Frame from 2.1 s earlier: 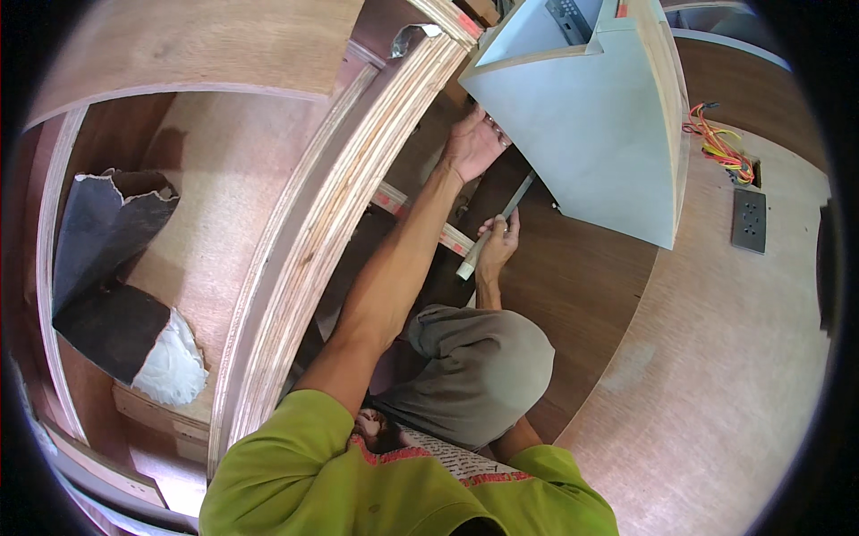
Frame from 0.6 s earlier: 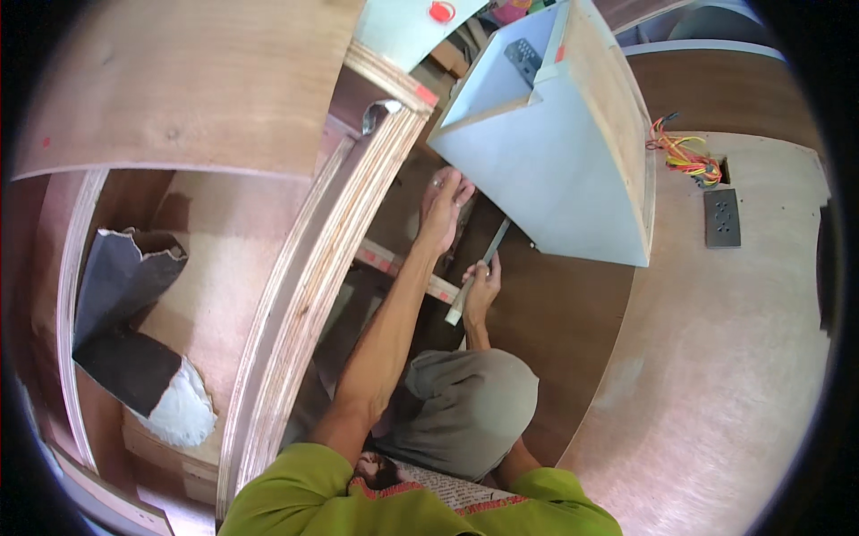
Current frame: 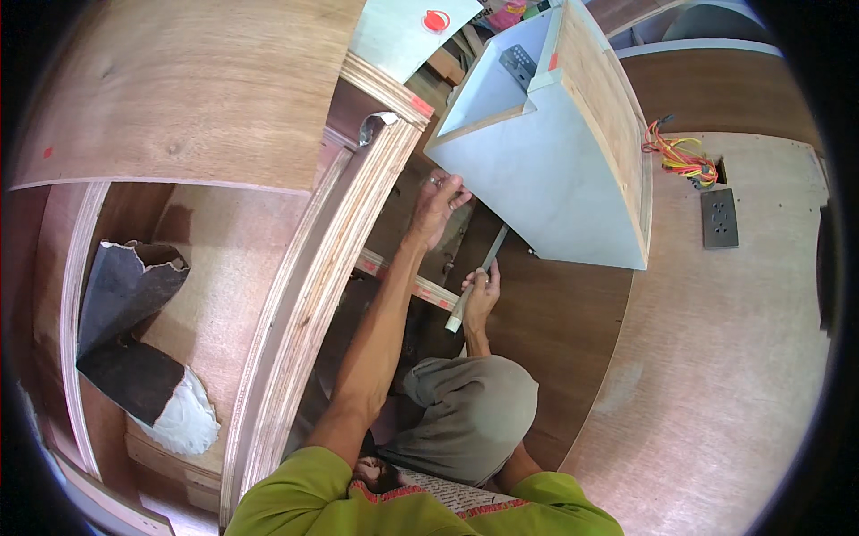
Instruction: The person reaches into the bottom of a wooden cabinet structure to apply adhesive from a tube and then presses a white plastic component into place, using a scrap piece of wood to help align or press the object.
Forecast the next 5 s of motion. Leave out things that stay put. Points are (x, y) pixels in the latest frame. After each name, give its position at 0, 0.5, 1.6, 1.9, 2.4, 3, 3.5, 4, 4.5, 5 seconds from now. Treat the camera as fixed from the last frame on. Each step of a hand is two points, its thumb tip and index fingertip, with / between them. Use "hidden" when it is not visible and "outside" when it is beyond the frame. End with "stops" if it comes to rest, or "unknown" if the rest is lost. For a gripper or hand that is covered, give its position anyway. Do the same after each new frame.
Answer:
metal file with white handle: (480, 272) (478, 272) (492, 285) (503, 286) (503, 284) (510, 286) (508, 279) (508, 285) stops
left hand: (457, 178)/(454, 176) (451, 177)/(451, 175) (507, 251)/(500, 255) (507, 266)/(506, 270) (509, 276)/(496, 270) (515, 272)/(505, 272) (516, 264)/(503, 264) (510, 275)/(500, 277) (520, 280)/(506, 281) (516, 279)/(503, 279)

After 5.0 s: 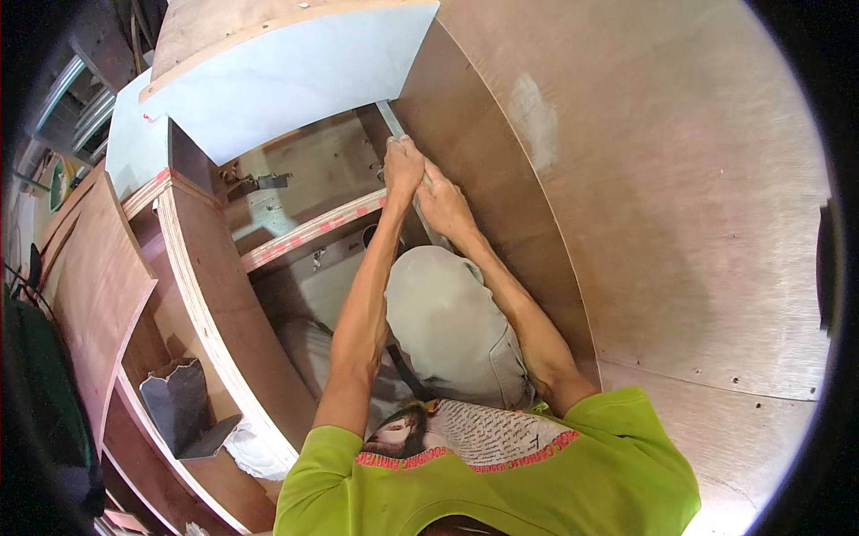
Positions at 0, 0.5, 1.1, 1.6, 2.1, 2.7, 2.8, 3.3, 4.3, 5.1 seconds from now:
metal file with white handle: (407, 147) (408, 142) (408, 142) (411, 149) (411, 141) (415, 145) (414, 142) (413, 143) (403, 173) (407, 168)
left hand: (404, 135)/(404, 145) (406, 129)/(408, 140) (408, 133)/(407, 142) (413, 143)/(411, 152) (411, 135)/(409, 144) (415, 133)/(415, 143) (415, 132)/(414, 142) (415, 133)/(414, 144) (381, 117)/(379, 111) (392, 104)/(394, 103)
right hand: (423, 184)/(424, 156) (425, 177)/(425, 147) (424, 180)/(425, 148) (429, 198)/(434, 168) (428, 188)/(432, 159) (430, 187)/(436, 157) (430, 186)/(435, 156) (433, 190)/(438, 159) (424, 210)/(427, 187) (416, 206)/(423, 192)

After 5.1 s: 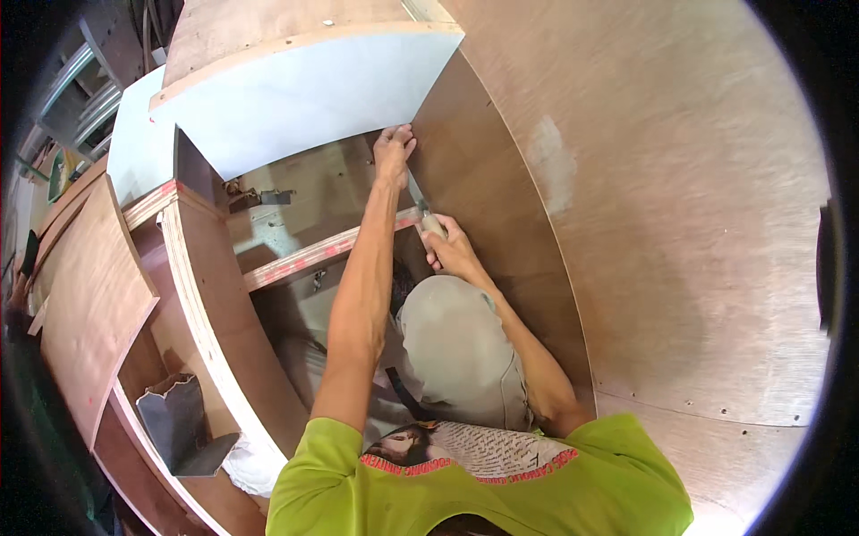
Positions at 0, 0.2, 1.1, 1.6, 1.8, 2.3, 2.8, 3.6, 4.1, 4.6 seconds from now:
metal file with white handle: (416, 194) (419, 191) (420, 173) (426, 170) (418, 170) (421, 164) (421, 163) (413, 202) stops
left hand: (404, 127)/(405, 126) (405, 125)/(406, 127) (424, 170)/(416, 170) (426, 166)/(418, 164) (419, 171)/(411, 169) (420, 164)/(414, 163) (423, 165)/(415, 164) (406, 130)/(402, 123) (414, 126)/(412, 129) (408, 125)/(409, 129)
right hand: (424, 233)/(430, 219) (424, 229)/(430, 214) (437, 218)/(441, 193) (439, 216)/(441, 197) (433, 219)/(438, 197) (437, 210)/(441, 188) (435, 212)/(441, 193) (425, 235)/(426, 219) stops

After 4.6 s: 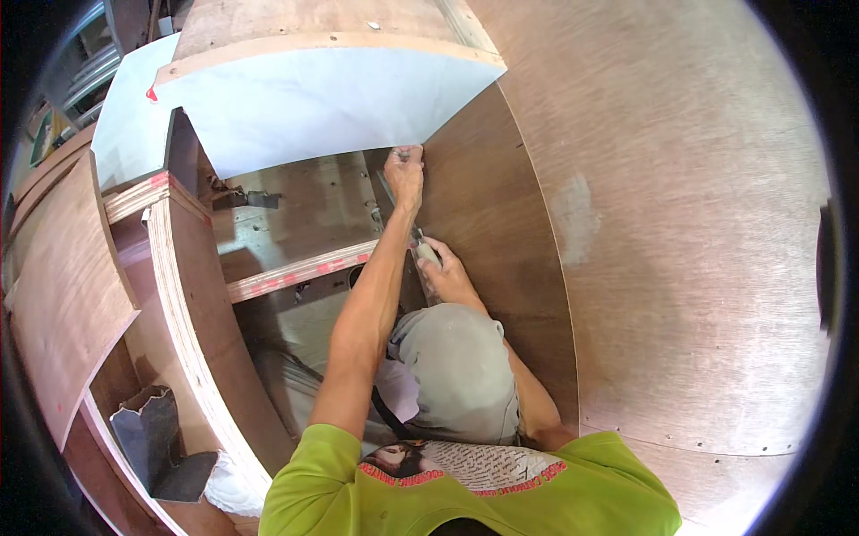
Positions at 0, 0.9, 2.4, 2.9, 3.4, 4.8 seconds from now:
metal file with white handle: (412, 228) (431, 195) (432, 190) (421, 223) (417, 227) (421, 230)
left hand: (418, 145)/(418, 149) (433, 188)/(426, 180) (431, 178)/(425, 171) (415, 152)/(411, 140) (418, 145)/(419, 146) (424, 148)/(421, 150)
right hand: (422, 261)/(423, 243) (446, 259)/(455, 234) (445, 249)/(454, 225) (430, 262)/(436, 240) (430, 264)/(434, 245) (429, 265)/(432, 247)

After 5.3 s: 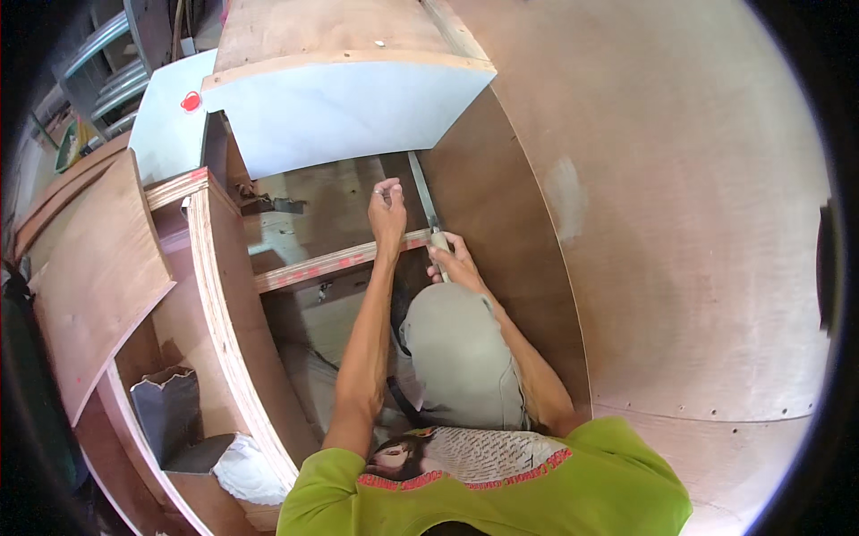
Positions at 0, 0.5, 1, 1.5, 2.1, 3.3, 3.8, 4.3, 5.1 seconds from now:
metal file with white handle: (428, 210) (437, 207) (437, 199) (437, 180) (425, 179) (417, 185) (408, 163) (407, 186) (362, 169)
left hand: (398, 185)/(400, 181) (275, 164)/(269, 151) (189, 212)/(184, 200) (198, 209)/(193, 198) (197, 213)/(192, 199) (203, 211)/(196, 197) (207, 207)/(200, 198) (205, 214)/(199, 203) (213, 205)/(206, 193)
right hand: (435, 249)/(439, 237) (434, 221)/(428, 224) (435, 211)/(432, 217) (430, 182)/(429, 189) (424, 185)/(422, 192) (418, 180)/(418, 189) (401, 167)/(403, 173) (403, 187)/(403, 191) (360, 171)/(363, 178)

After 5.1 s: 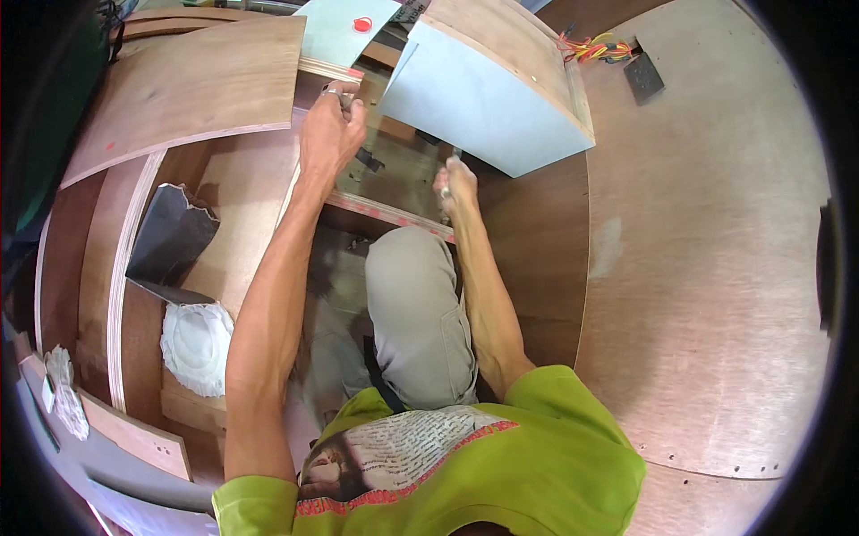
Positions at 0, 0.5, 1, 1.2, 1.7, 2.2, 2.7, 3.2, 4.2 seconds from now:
metal file with white handle: (454, 161) (431, 164) (420, 138) (401, 149) (402, 175) (403, 152) (377, 145) (382, 150) (376, 157)
left hand: (355, 102)/(351, 91) (353, 104)/(346, 93) (360, 104)/(354, 92) (351, 106)/(344, 95) (380, 139)/(395, 120) (409, 159)/(404, 144) (389, 151)/(379, 136) (391, 155)/(384, 140) (388, 164)/(387, 144)
right hand: (452, 161)/(451, 167) (428, 163)/(428, 169) (406, 139)/(408, 145) (393, 147)/(396, 154) (406, 181)/(400, 184) (493, 171)/(490, 166) (501, 175)/(499, 174) stops

